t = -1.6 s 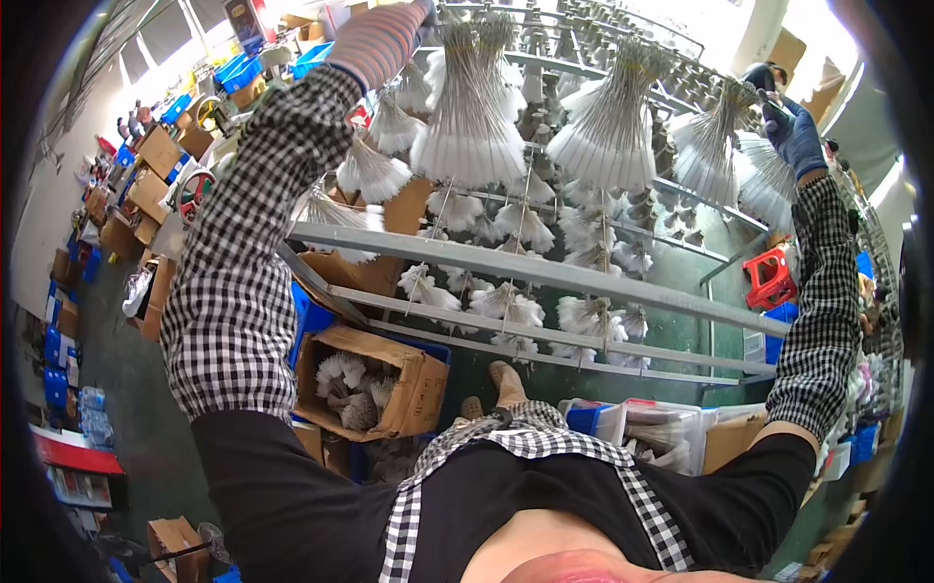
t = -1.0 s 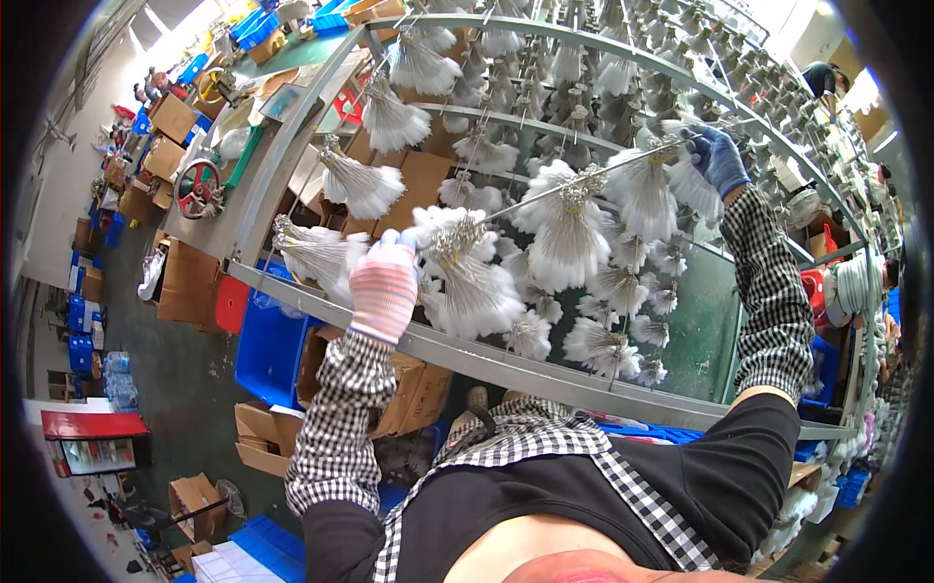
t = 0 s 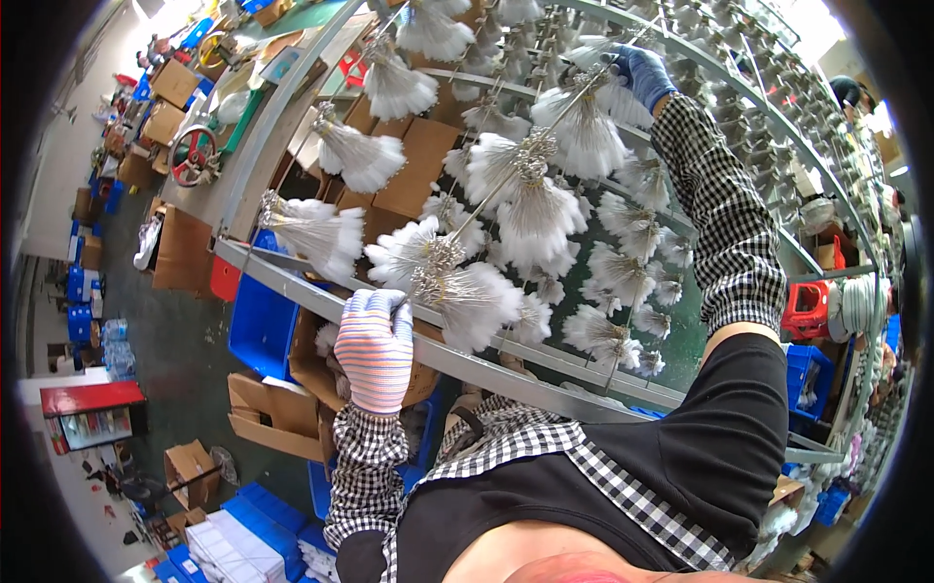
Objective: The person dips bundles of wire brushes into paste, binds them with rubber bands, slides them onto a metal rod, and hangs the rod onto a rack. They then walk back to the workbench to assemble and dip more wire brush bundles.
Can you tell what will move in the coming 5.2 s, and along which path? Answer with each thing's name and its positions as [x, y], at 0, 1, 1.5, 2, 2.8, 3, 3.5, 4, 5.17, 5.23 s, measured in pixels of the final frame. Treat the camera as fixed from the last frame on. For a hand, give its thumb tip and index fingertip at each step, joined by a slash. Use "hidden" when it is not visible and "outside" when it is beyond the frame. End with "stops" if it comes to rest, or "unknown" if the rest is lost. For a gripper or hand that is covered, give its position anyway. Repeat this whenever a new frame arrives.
metal rod loaded with white brush bundles: [522, 178] [491, 180] [484, 175] [490, 209] [490, 209] [490, 209] [490, 209] hidden hidden hidden
left hand: [403, 304]/[397, 299] [419, 329]/[413, 326] [418, 327]/[412, 324] [396, 371]/[390, 361] [412, 454]/[414, 449] [404, 452]/[406, 447] [443, 549]/[447, 546] outside outside outside
right hand: [611, 43]/[605, 46] [532, 28]/[529, 36] [517, 27]/[515, 34] [543, 58]/[539, 61] [542, 473]/[543, 459] [514, 497]/[517, 484] outside outside outside outside

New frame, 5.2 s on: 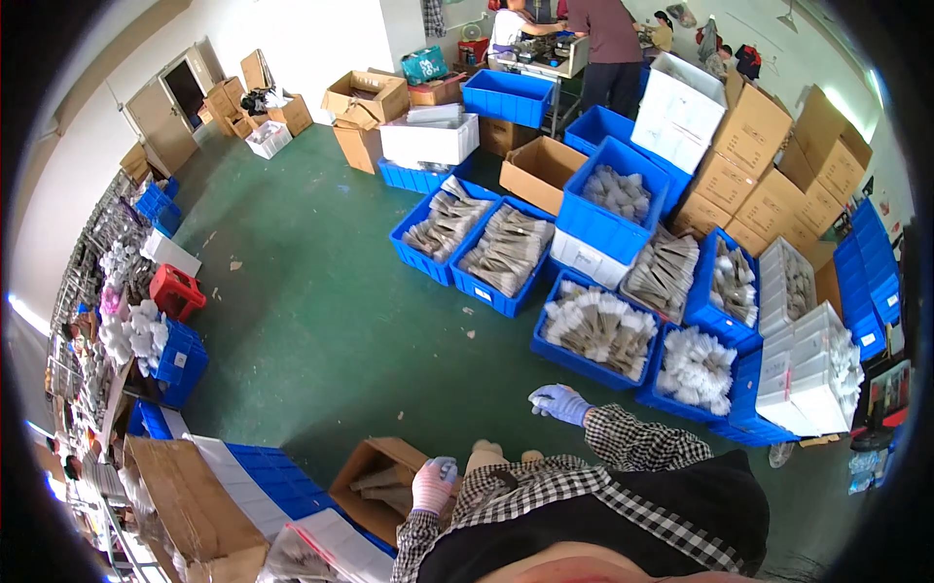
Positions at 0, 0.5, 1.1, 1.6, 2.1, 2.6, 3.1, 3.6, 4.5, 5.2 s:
left hand: [456, 467]/[453, 462] [320, 303]/[319, 302] [253, 238]/[253, 240] [213, 204]/[214, 204] [203, 172]/[204, 174] [183, 203]/[184, 206] [165, 180]/[164, 183] [150, 206]/[150, 208] [122, 242]/[123, 243] [83, 289]/[83, 291]
right hand: [535, 399]/[532, 400] [460, 294]/[467, 298] [391, 207]/[396, 205] [280, 166]/[286, 168] [276, 152]/[279, 153] [213, 138]/[216, 139] [208, 143]/[211, 143] [162, 163]/[163, 164] [110, 224]/[110, 225] [102, 259]/[105, 258]

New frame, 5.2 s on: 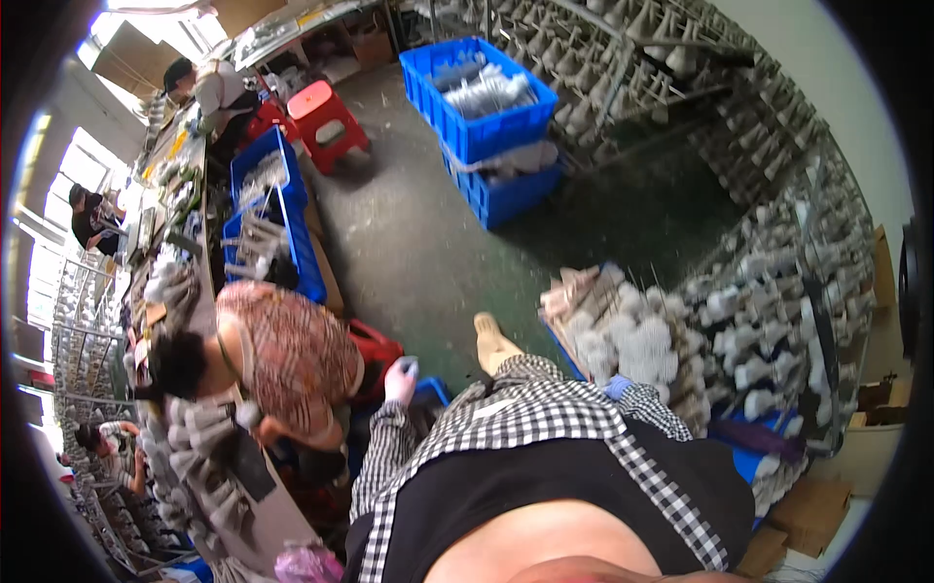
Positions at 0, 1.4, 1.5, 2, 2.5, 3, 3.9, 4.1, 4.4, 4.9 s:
red plastic stool: [327, 124] [327, 124] [327, 124] [327, 124] [327, 124] [347, 8] [339, 9] [337, 10] [337, 10] hidden
left hand: [416, 365]/[415, 360] [297, 114]/[299, 116] [297, 112]/[298, 114] [296, 84]/[297, 87] [295, 36]/[296, 37] [348, 7]/[348, 8] [342, 11]/[343, 13] [334, 10]/[337, 12] outside [294, 5]/[294, 4]
right hand: [602, 393]/[606, 394] [388, 47]/[392, 49] [384, 41]/[388, 44] [361, 22]/[365, 24] outside outside outside outside outside outside

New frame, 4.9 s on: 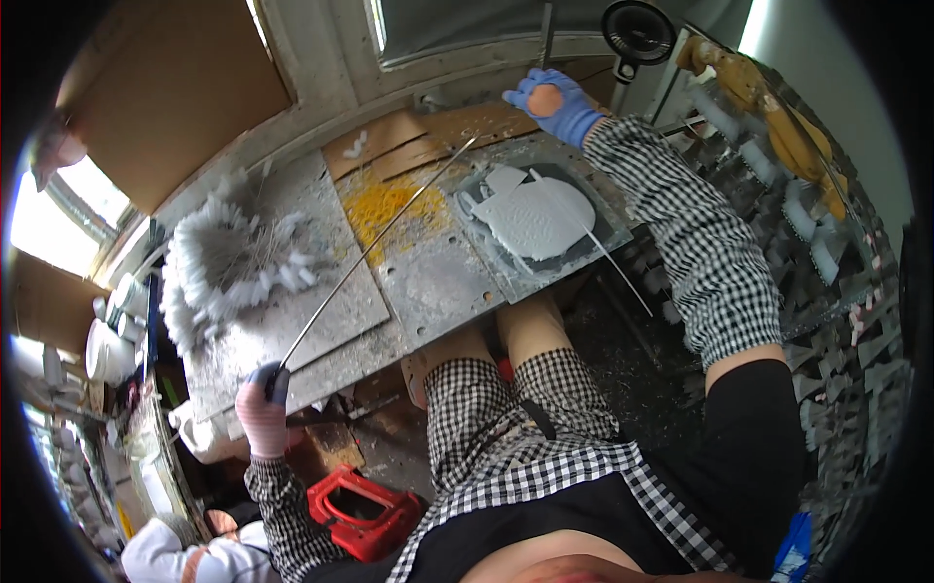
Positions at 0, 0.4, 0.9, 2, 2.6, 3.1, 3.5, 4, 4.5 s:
thin bare metal rod: [372, 245] [358, 140] [370, 107] hidden hidden hidden hidden hidden hidden
bundle of white wire brushes: hidden hidden hidden [266, 276] [239, 319] [233, 334] [246, 336] [255, 342] [280, 305]
left hand: [282, 374]/[276, 367] [255, 300]/[255, 297] [257, 251]/[254, 247] [301, 252]/[266, 235] [249, 324]/[235, 294] [245, 325]/[241, 287] [256, 326]/[257, 314] [265, 336]/[268, 324] [299, 303]/[304, 274]
right hand: [527, 102]/[510, 94] [506, 34]/[498, 25] [495, 20]/[487, 13] [318, 274]/[318, 271] [284, 238]/[276, 241] [298, 222]/[294, 223] [259, 262]/[260, 261] [309, 281]/[304, 278] [321, 281]/[315, 275]

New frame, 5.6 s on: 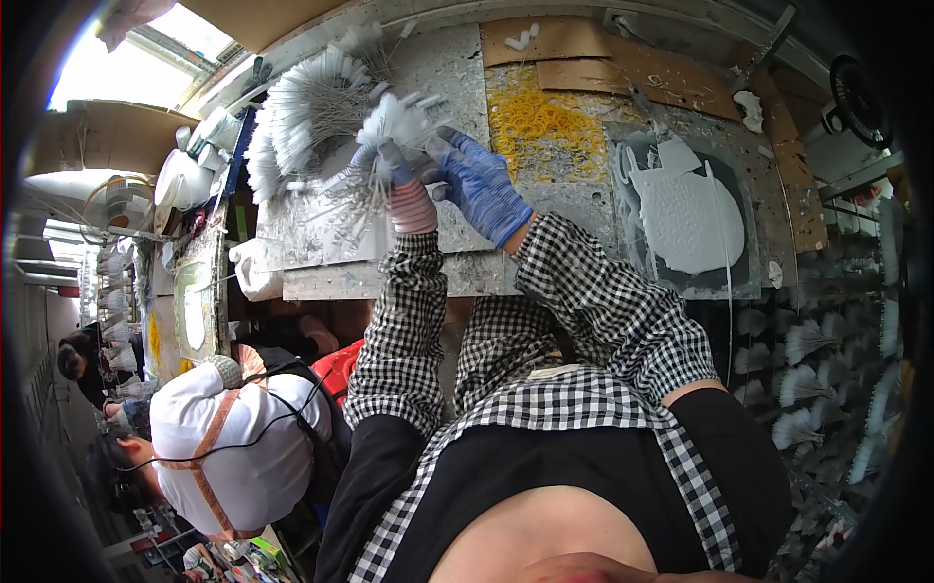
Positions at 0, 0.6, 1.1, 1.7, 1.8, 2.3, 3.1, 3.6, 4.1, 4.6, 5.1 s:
bundle of white wire brushes: [382, 153] [363, 158] [425, 156] [471, 217] [467, 230] [436, 194] [551, 228] [541, 215] [358, 198] [331, 189] [305, 108]
left hand: [383, 142]/[383, 134] [330, 143]/[341, 130] [439, 138]/[447, 153] [495, 199]/[491, 211] [488, 208]/[487, 213] [458, 172]/[454, 146] [556, 211]/[547, 190] [500, 203]/[498, 179] [377, 181]/[381, 166] [361, 156]/[361, 148] [318, 94]/[321, 84]
right hand: [437, 138]/[430, 136] [531, 74]/[512, 90] [378, 86]/[382, 65] [469, 92]/[465, 89] [504, 31]/[492, 36] [570, 179]/[538, 170] [485, 223]/[460, 194] [432, 288]/[414, 254] [371, 235]/[339, 213] [399, 110]/[386, 98] [433, 108]/[433, 106]

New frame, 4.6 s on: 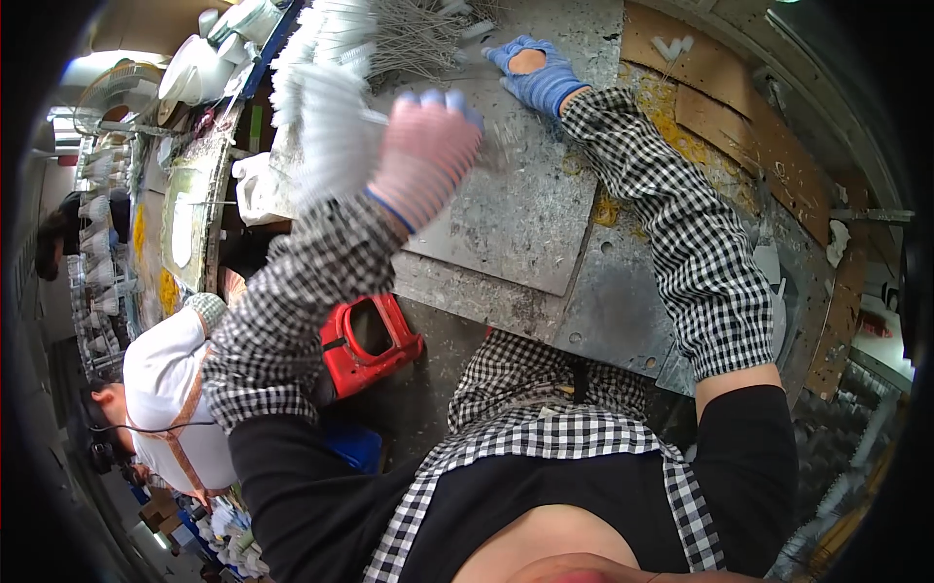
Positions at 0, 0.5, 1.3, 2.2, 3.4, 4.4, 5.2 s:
bundle of white wire brushes: [379, 136] [371, 20] [379, 92] stops
bundle of white wire brushes: hidden hidden [370, 202] [398, 246] [629, 339] hidden [652, 390]
left hand: [447, 131]/[450, 118] [404, 14]/[412, 2] [434, 194]/[421, 148] [445, 231]/[447, 209] [657, 353]/[677, 323] [654, 395]/[667, 318] [695, 365]/[722, 328]
right hand: [506, 73]/[493, 50] [560, 99]/[559, 93] [428, 233]/[421, 235] [405, 115]/[422, 95] [598, 356]/[621, 299] [563, 456]/[556, 375] [616, 415]/[609, 335]

